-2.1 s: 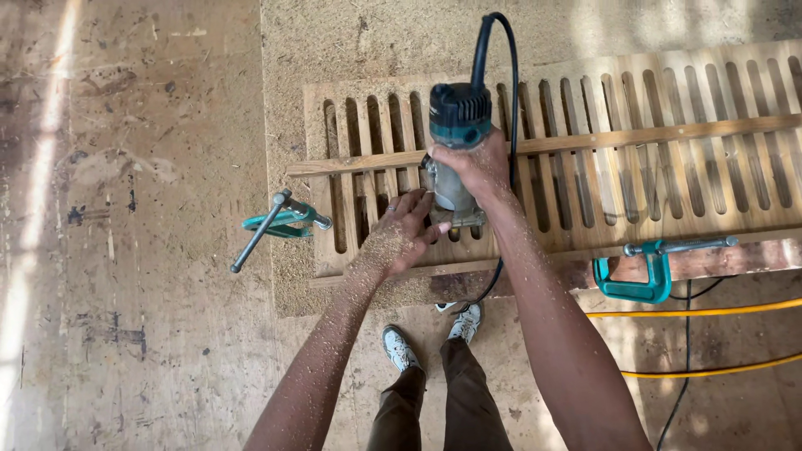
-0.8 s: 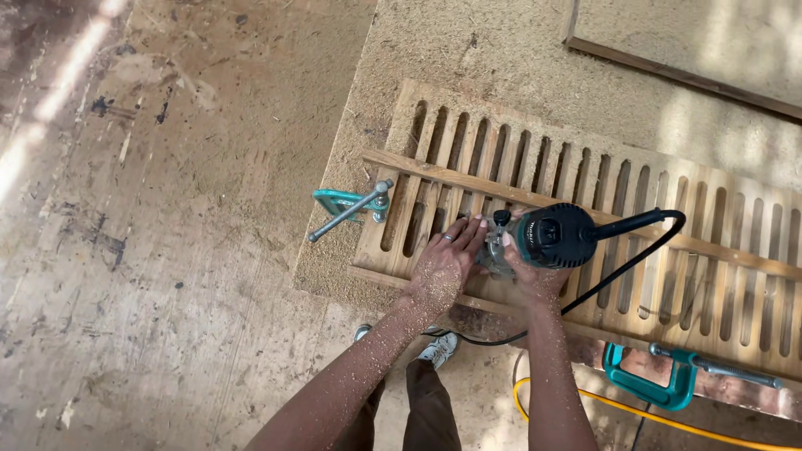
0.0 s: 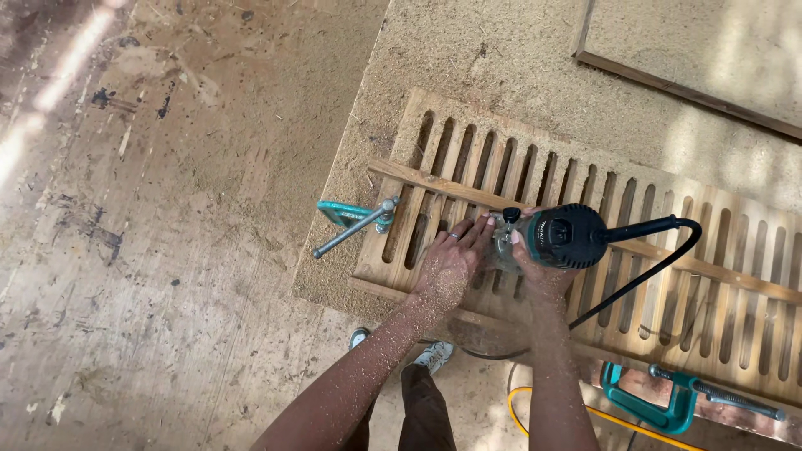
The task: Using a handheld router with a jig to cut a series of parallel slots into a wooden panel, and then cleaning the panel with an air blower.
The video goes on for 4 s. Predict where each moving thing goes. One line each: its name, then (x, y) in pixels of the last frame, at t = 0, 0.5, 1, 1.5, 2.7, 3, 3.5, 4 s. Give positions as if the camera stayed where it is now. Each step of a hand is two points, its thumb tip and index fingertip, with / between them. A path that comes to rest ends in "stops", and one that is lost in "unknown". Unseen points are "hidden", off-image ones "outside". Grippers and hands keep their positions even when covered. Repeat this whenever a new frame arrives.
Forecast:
teal and black corded trim router: (549, 239) (539, 233) (545, 236) (540, 237) (531, 241) (533, 236) (532, 242) (527, 254)
left hand: (478, 266)/(491, 224) (494, 269)/(498, 222) (494, 266)/(497, 223) (500, 272)/(499, 224) (495, 274)/(503, 249) (497, 272)/(497, 253) (477, 271)/(494, 238) (472, 283)/(494, 235)
right hand: (500, 226)/(539, 210) (494, 230)/(524, 212) (507, 241)/(532, 212) (503, 251)/(526, 222) (524, 257)/(550, 232) (519, 249)/(545, 235) (509, 254)/(534, 240) (490, 264)/(514, 246)

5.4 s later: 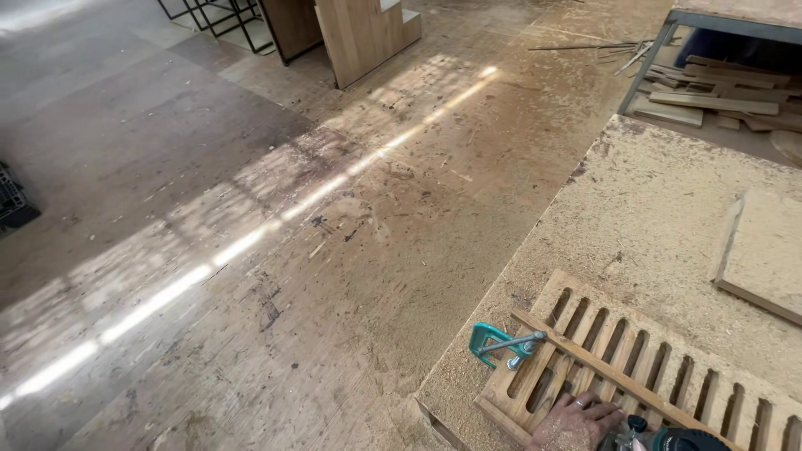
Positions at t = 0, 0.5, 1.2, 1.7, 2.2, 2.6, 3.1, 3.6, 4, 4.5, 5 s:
teal and black corded trim router: (670, 441) (677, 442) outside outside outside outside outside outside outside outside outside
left hand: (610, 441)/(624, 413) (598, 419)/(614, 413) (605, 431)/(621, 415) (591, 441)/(623, 436) outside outside outside/(624, 430) outside/(627, 431) outside/(622, 434) outside/(619, 430) outside/(620, 416)

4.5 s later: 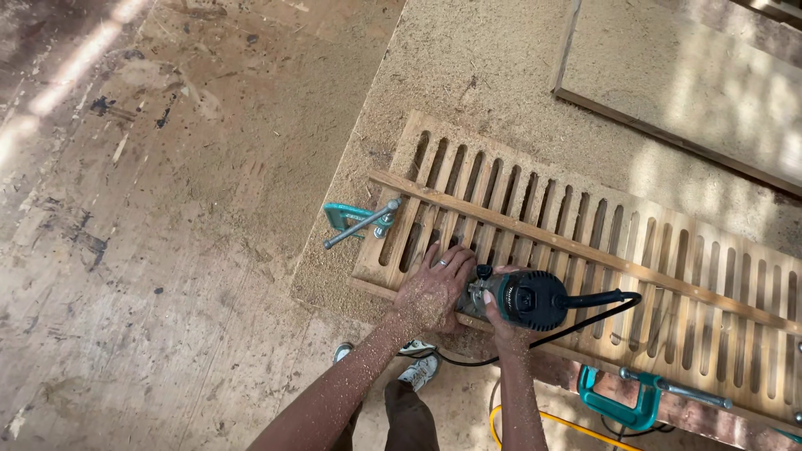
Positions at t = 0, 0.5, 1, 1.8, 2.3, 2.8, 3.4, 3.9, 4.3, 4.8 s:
teal and black corded trim router: (519, 298) (528, 269) (531, 248) (534, 250) (521, 295) (518, 299) (533, 249) (546, 250) (539, 271) (539, 240)
left hand: (464, 327)/(475, 264) (461, 333)/(475, 252) (461, 312)/(479, 248) (472, 339)/(486, 256) (470, 360)/(474, 291) (477, 338)/(472, 281) (475, 274)/(484, 238) (482, 271)/(488, 240) (477, 290)/(484, 250) (487, 288)/(496, 248)
right hand: (480, 286)/(512, 267) (476, 256)/(516, 239) (490, 235)/(523, 225) (496, 244)/(518, 234) (490, 284)/(505, 271) (485, 289)/(501, 276) (494, 238)/(520, 227) (496, 232)/(532, 216) (498, 256)/(529, 240) (503, 231)/(525, 220)

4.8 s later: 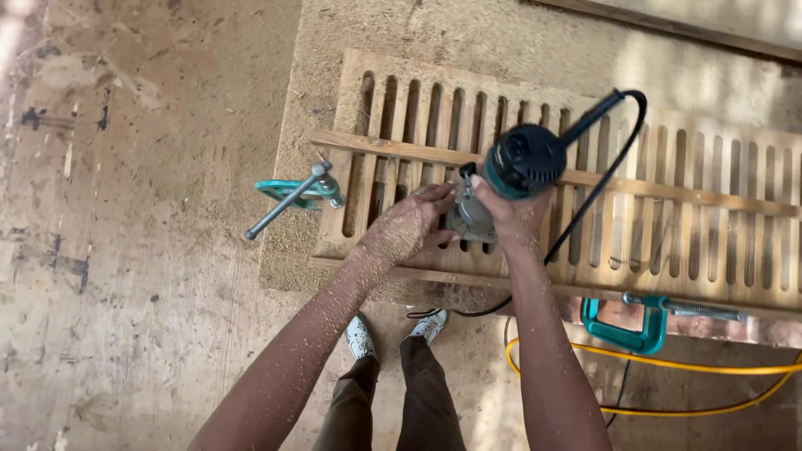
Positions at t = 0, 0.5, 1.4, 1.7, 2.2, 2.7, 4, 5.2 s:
teal and black corded trim router: (509, 175) (509, 159) (505, 149) (518, 149) (522, 156) (522, 203) (533, 190) (534, 188)
left hand: (462, 239)/(466, 193) (471, 234)/(463, 199) (494, 223)/(476, 205) (503, 225)/(482, 204) (503, 235)/(482, 206) (476, 257)/(471, 211) (474, 231)/(472, 186) (492, 246)/(482, 187)
right hand: (465, 174)/(488, 156) (468, 154)/(485, 143) (462, 144)/(478, 139) (482, 140)/(502, 130) (486, 147)/(506, 136) (474, 208)/(512, 180) (491, 186)/(512, 168) (493, 194)/(515, 167)

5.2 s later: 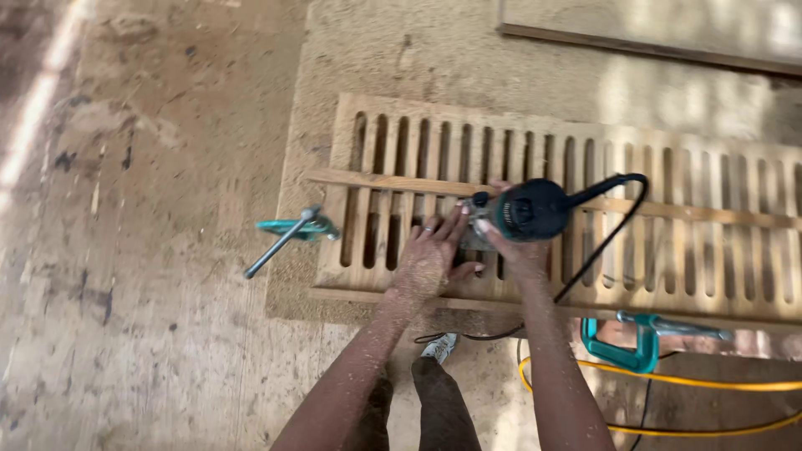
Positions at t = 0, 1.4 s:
teal and black corded trim router: (519, 213) (496, 242)
left hand: (482, 270)/(470, 213) (485, 318)/(473, 238)
right hand: (481, 219)/(499, 194) (463, 244)/(479, 236)

